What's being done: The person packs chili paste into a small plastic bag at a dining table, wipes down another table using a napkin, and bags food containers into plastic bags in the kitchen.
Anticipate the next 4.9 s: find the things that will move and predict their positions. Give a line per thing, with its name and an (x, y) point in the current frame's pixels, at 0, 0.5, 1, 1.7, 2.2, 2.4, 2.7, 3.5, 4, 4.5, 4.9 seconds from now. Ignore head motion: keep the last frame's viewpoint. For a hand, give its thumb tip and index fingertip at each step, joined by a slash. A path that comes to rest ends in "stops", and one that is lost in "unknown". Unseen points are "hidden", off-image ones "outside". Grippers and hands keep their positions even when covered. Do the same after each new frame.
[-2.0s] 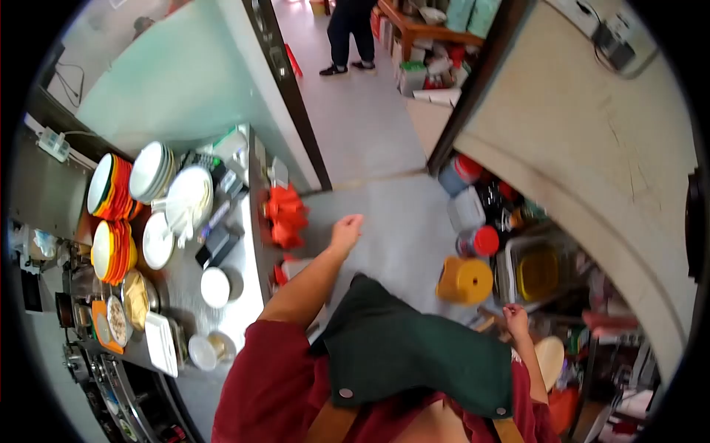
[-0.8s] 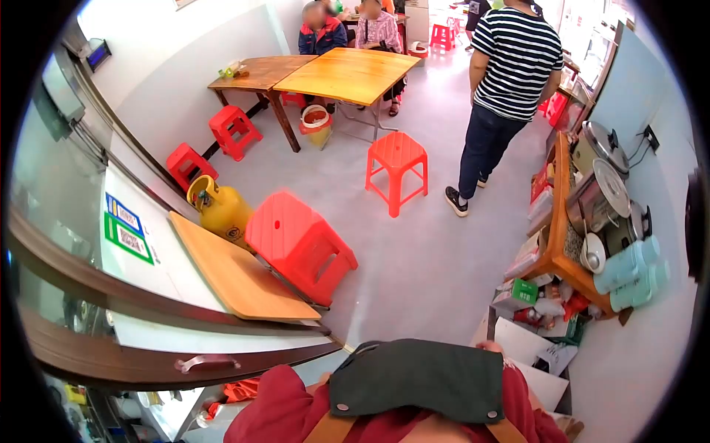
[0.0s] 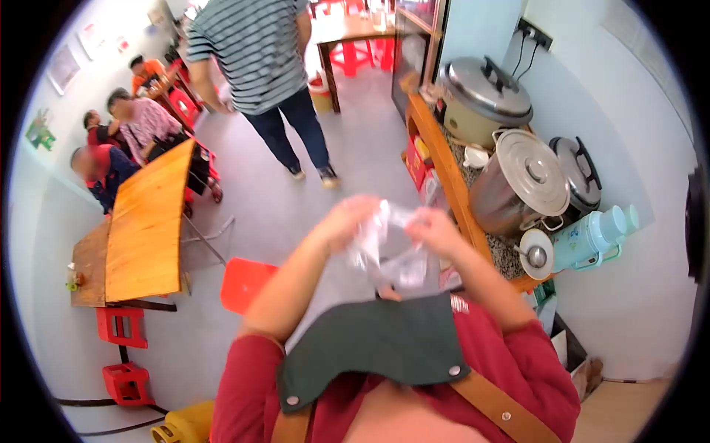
small clear plastic bag: (388, 246) (346, 93) (351, 38) (322, 19) (322, 18) (326, 18) (327, 16) (272, 34) (268, 33) (273, 10) (291, 1)
left hand: (375, 203)/(383, 203) (312, 90)/(312, 91) (330, 48)/(329, 47) (319, 16)/(320, 18) (322, 15)/(323, 16) (320, 19)/(318, 19) (323, 18)/(322, 19) (273, 36)/(271, 36) (263, 36)/(263, 38) (267, 9)/(269, 9) outside
right hand: (407, 232)/(406, 228) (362, 83)/(360, 79) (349, 36)/(352, 33) (331, 17)/(333, 15) (329, 17)/(329, 19) (330, 17)/(333, 18) (329, 14)/(328, 16) (271, 29)/(272, 32) (274, 28)/(272, 28) (286, 12)/(282, 8) (312, 0)/outside

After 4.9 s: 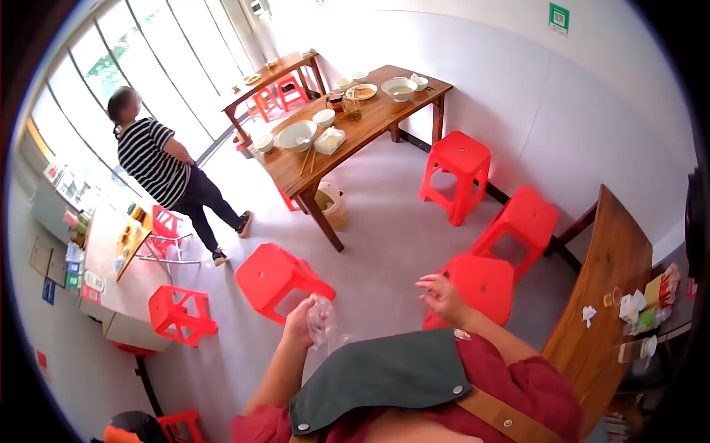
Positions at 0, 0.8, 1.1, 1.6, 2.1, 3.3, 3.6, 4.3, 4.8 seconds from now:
small clear plastic bag: (326, 326) (349, 119) (346, 106) (355, 106) (352, 113) (354, 98) (354, 99) (349, 107) (345, 112)
glass jar of pickled greens: (352, 109) (352, 109) (352, 109) (352, 109) (350, 110) (392, 68) stops
left hand: (312, 298)/(317, 301) (342, 114)/(345, 117) (343, 102)/(344, 104) (351, 102)/(353, 106) (347, 106)/(349, 110) (349, 97)/(346, 98) (349, 98)/(347, 101) (345, 105)/(344, 109) (341, 110)/(339, 115)
right hand: (424, 301)/(420, 289) (387, 89)/(386, 87) (394, 73)/(394, 72) (351, 95)/(351, 95) (355, 105)/(340, 100) (392, 68)/(391, 60) (390, 70)/(390, 63) (343, 97)/(331, 95) (348, 97)/(336, 95)

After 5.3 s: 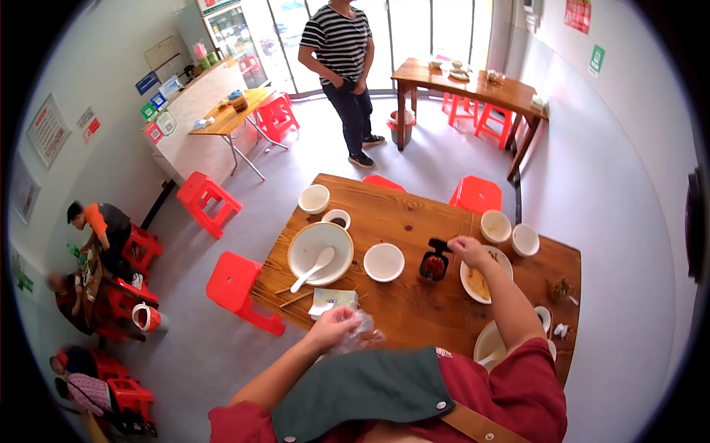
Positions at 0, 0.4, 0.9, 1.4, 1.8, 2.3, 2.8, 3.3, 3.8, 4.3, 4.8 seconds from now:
small clear plastic bag: (355, 333) (426, 315) (418, 304) (429, 315) (430, 314) (417, 317) (424, 305) (417, 309) (420, 313) stops
small metal chili spoon: hidden hidden hidden hidden hidden (444, 268) (447, 267) (425, 305) hidden hidden hidden
left hand: (360, 321)/(358, 320) (407, 291)/(413, 289) (399, 290)/(399, 290) (424, 292)/(416, 272) (423, 291)/(418, 267) (400, 295)/(402, 290) (411, 298)/(411, 278) (404, 298)/(403, 282) (400, 308)/(393, 282) (397, 314)/(394, 295) (396, 310)/(394, 304)
right hand: (450, 244)/(450, 246) (456, 235)/(464, 235) (439, 276)/(442, 271) (436, 269)/(436, 267) (439, 269)/(436, 267) (454, 268)/(451, 267) (458, 269)/(455, 268) (437, 310)/(434, 308) (436, 269)/(435, 273) (459, 241)/(463, 227) (455, 256)/(453, 240)

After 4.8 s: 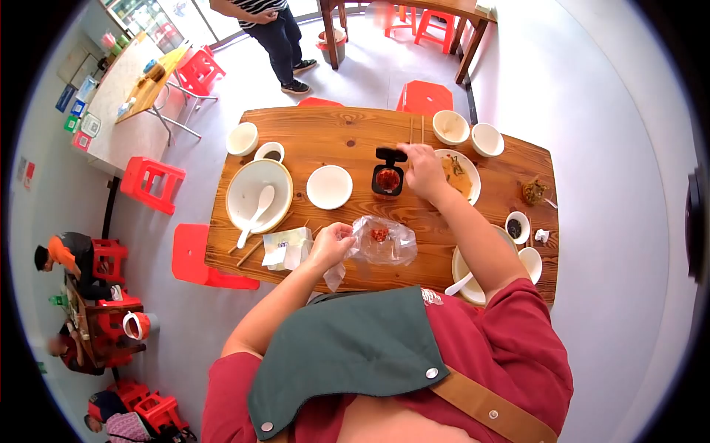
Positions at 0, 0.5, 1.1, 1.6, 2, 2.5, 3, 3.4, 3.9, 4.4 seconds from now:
small clear plastic bag: (380, 240) (381, 240) (361, 265) (327, 275) (344, 242) (342, 247) (348, 271) (360, 262) (341, 271) (336, 270)
left hand: (354, 240)/(350, 233) (350, 235)/(344, 232) (359, 261)/(363, 244) (336, 276)/(333, 242) (337, 273)/(342, 269) (323, 265)/(324, 271) (335, 281)/(337, 271) (323, 253)/(327, 252) (337, 268)/(338, 257) (316, 263)/(320, 255)
right hand: (408, 167)/(402, 149) (397, 220)/(398, 211) (362, 257)/(360, 240) (311, 283)/(307, 279) (352, 234)/(352, 197) (384, 245)/(368, 214) (352, 275)/(351, 269) (398, 239)/(325, 255) (343, 271)/(324, 253) (371, 234)/(297, 264)

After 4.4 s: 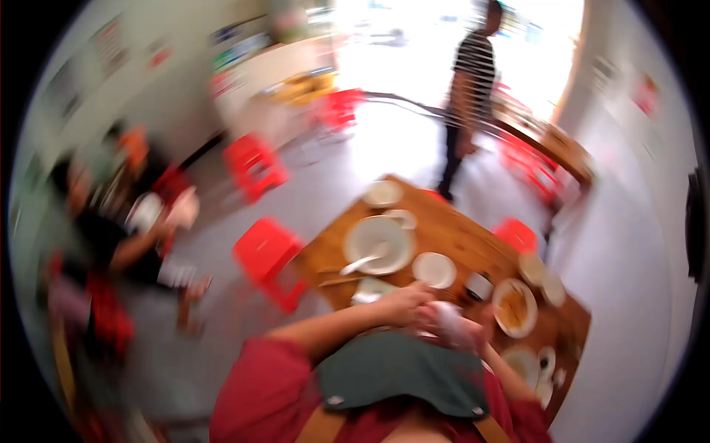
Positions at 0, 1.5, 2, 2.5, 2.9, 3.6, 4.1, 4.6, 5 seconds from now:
small clear plastic bag: (447, 323) (345, 317) (371, 327) (394, 301) (421, 289) (447, 309) (361, 309) (186, 330) (164, 302)
left hand: (427, 314)/(430, 311) (350, 295)/(350, 294) (380, 310)/(384, 305) (395, 301)/(397, 298) (418, 294)/(420, 289) (451, 313)/(449, 307) (364, 320)/(353, 314) (184, 328)/(190, 328) (163, 297)/(168, 299)
right hand: (496, 304)/(430, 305) (358, 310)/(355, 315) (390, 311)/(389, 312) (402, 302)/(404, 302) (421, 299)/(422, 297) (460, 313)/(463, 311) (369, 322)/(371, 317) (183, 321)/(183, 318) (158, 291)/(161, 286)

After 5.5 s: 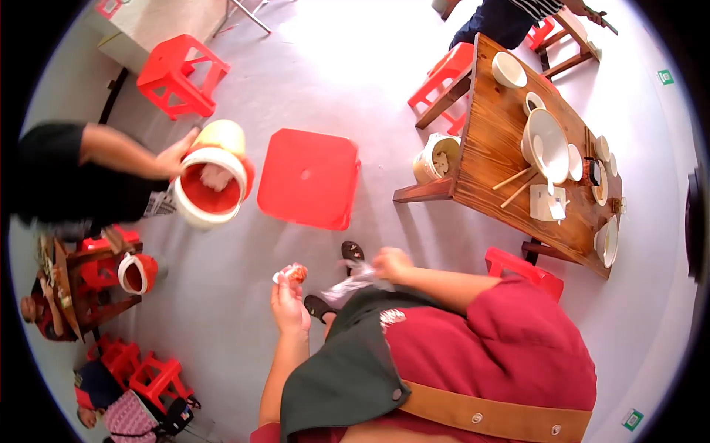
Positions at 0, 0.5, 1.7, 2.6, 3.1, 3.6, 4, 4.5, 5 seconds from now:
small clear plastic bag: (292, 275) (308, 287) (143, 313) (88, 237) hidden hidden hidden hidden hidden
clear plastic cup: hidden hidden (60, 290) (60, 290) (63, 291) (67, 291) (73, 293) (217, 345) (539, 357)
torn-off piece of plastic bag: (353, 284) (438, 162) hidden hidden hidden hidden hidden hidden hidden
left hand: (278, 276)/(288, 270) (306, 281)/(309, 283) (137, 355)/(133, 347) (59, 310)/(60, 310) unknown
right hand: (376, 272)/(376, 266) (445, 170)/(445, 166) (143, 322)/(149, 317) (87, 240)/(93, 246) unknown

